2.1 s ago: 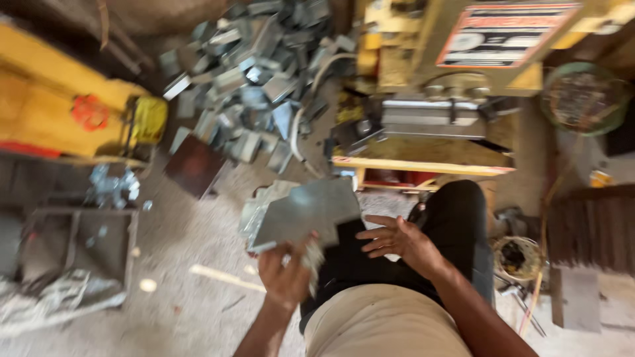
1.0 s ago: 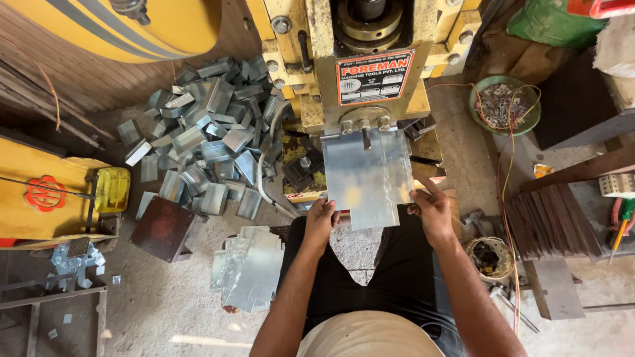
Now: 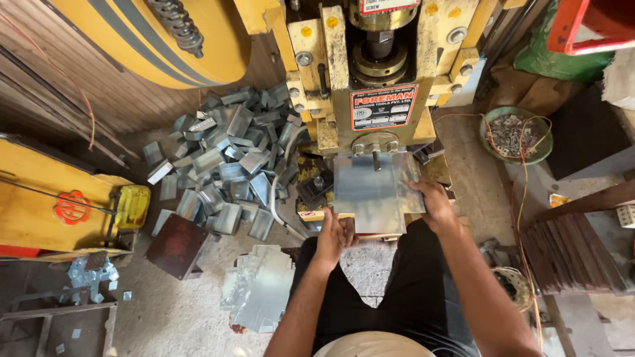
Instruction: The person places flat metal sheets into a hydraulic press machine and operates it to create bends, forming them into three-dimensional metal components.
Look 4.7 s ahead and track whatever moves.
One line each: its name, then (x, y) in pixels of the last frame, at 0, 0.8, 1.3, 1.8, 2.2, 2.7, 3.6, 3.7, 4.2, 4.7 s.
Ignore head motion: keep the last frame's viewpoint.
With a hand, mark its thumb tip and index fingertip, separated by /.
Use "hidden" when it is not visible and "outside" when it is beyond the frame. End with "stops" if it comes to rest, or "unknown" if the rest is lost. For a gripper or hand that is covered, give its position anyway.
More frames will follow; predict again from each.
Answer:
notched galvanized metal sheet: (375, 193) (394, 197) (380, 191) (380, 189) (394, 186) (376, 184) (383, 170) (390, 175) (383, 189) (376, 172)
left hand: (322, 208)/(352, 203) (361, 214)/(359, 206) (343, 216)/(343, 214) (326, 211)/(350, 223) (343, 215)/(360, 217) (349, 213)/(353, 212) (382, 180)/(391, 197) (383, 196)/(392, 212) (342, 212)/(355, 213) (350, 197)/(337, 196)
right hand: (413, 179)/(409, 182) (443, 206)/(425, 214) (440, 197)/(412, 201) (446, 189)/(416, 197) (431, 192)/(425, 188) (390, 212)/(379, 218) (424, 210)/(401, 214) (430, 206)/(406, 210) (417, 205)/(421, 185) (396, 194)/(414, 169)

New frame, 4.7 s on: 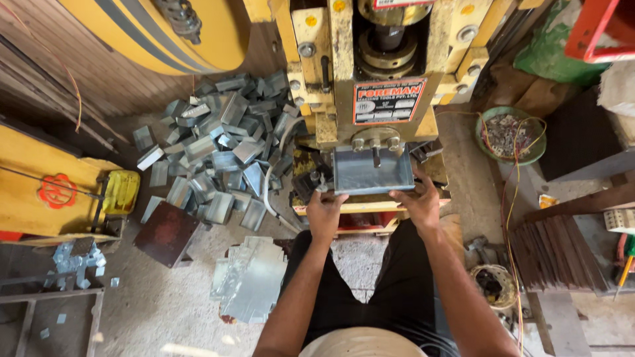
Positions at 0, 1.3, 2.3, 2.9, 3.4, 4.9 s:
notched galvanized metal sheet: (373, 171) (338, 251) hidden hidden hidden hidden
notched galvanized metal sheet: (254, 279) (254, 279) (256, 267) (225, 266) (303, 255) (376, 196)
left hand: (347, 195)/(333, 194) (317, 261)/(305, 246) (281, 295)/(256, 276) (233, 279)/(219, 266) (308, 295)/(302, 283) (336, 206)/(342, 209)
right hand: (392, 193)/(411, 169) (361, 255)/(370, 231) (380, 251)/(372, 248) (370, 255)/(362, 253) (353, 262)/(326, 250) (422, 199)/(418, 192)

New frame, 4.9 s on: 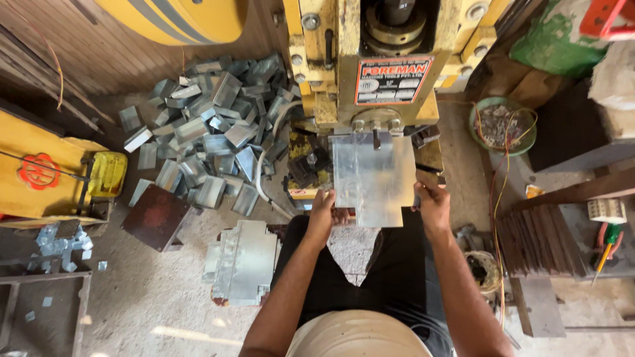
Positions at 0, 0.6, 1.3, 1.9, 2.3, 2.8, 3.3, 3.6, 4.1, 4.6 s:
notched galvanized metal sheet: (373, 179) (385, 159) (364, 179) (372, 171) (372, 171) (372, 153) (385, 162) (392, 164) (362, 173) (366, 166)
left hand: (332, 189)/(337, 192) (318, 187)/(347, 204) (348, 205)/(340, 186) (337, 201)/(339, 200) (330, 191)/(341, 198) (323, 186)/(353, 188) (351, 194)/(366, 193) (352, 202)/(358, 199) (335, 213)/(338, 209) (342, 193)/(344, 193)
right hand: (417, 184)/(413, 177) (442, 162)/(416, 164) (422, 213)/(417, 205) (431, 192)/(407, 190) (440, 182)/(407, 183) (430, 159)/(402, 170) (432, 169)/(426, 169) (396, 202)/(390, 203) (369, 215)/(366, 218) (373, 198)/(371, 200)

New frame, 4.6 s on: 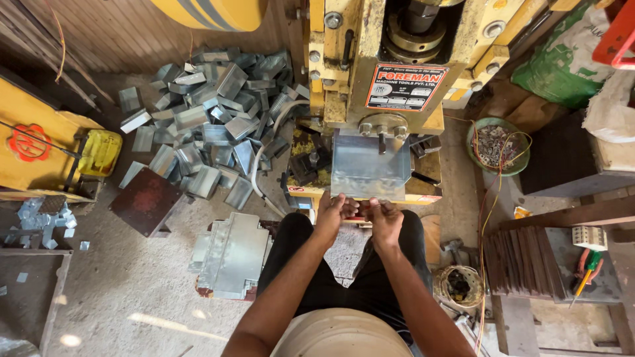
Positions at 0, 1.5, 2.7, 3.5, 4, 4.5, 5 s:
notched galvanized metal sheet: (369, 167) (386, 189) (376, 152) (263, 231) (196, 49) hidden hidden
notched galvanized metal sheet: (235, 255) (235, 255) (235, 255) (235, 255) (235, 255) (247, 244) (236, 240)
left hand: (342, 191)/(343, 192) (322, 170)/(344, 177) (351, 187)/(338, 171) (242, 249)/(245, 261) (251, 187)/(229, 174) (254, 255)/(250, 241) (201, 250)/(193, 236)
right hand: (372, 199)/(369, 201) (421, 185)/(422, 174) (413, 175)/(414, 160) (324, 250)/(317, 241) (359, 220)/(349, 216) (380, 226)/(369, 224) (369, 228)/(360, 225)

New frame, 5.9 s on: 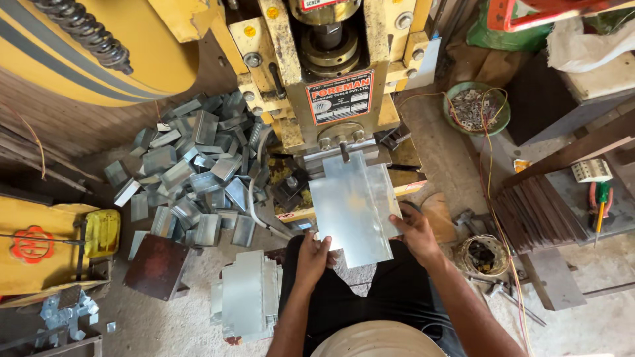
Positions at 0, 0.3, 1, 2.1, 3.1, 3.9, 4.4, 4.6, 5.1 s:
notched galvanized metal sheet: (354, 209) (358, 204) (343, 227) (326, 235) (325, 237) (349, 201) (354, 196) (354, 190) (356, 183)
left hand: (330, 238)/(327, 234) (330, 234)/(313, 217) (306, 233)/(306, 227) (295, 246)/(294, 243) (293, 247)/(290, 244) (312, 205)/(313, 203) (322, 215)/(325, 219) (314, 211)/(323, 215) (296, 207)/(323, 204)
right hand: (391, 218)/(390, 208) (395, 219)/(394, 205) (448, 226)/(454, 201) (451, 169)/(458, 148) (462, 177)/(464, 155) (389, 206)/(382, 202) (395, 201)/(398, 189) (402, 191)/(397, 185) (407, 165)/(388, 172)

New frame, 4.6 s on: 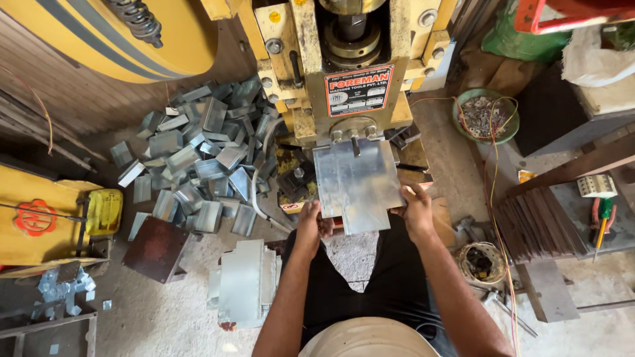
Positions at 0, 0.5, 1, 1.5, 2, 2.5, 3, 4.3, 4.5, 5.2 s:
notched galvanized metal sheet: (357, 184) (359, 178) (357, 176) (353, 180) (357, 180) (362, 164) (382, 173) (358, 163) (356, 162) (357, 171)
left hand: (316, 204)/(324, 208) (298, 198)/(325, 198) (350, 213)/(335, 203) (322, 207)/(326, 210) (317, 206)/(327, 211) (300, 201)/(321, 197) (332, 203)/(352, 211) (352, 185)/(356, 192) (359, 174)/(368, 190) (343, 204)/(324, 193)
right hand: (404, 189)/(399, 183) (411, 164)/(391, 169) (387, 276)/(372, 273) (402, 200)/(393, 196) (425, 186)/(393, 191) (429, 178)/(394, 183) (401, 191)/(399, 187) (385, 202)/(372, 207) (398, 201)/(377, 207) (378, 194)/(395, 168)

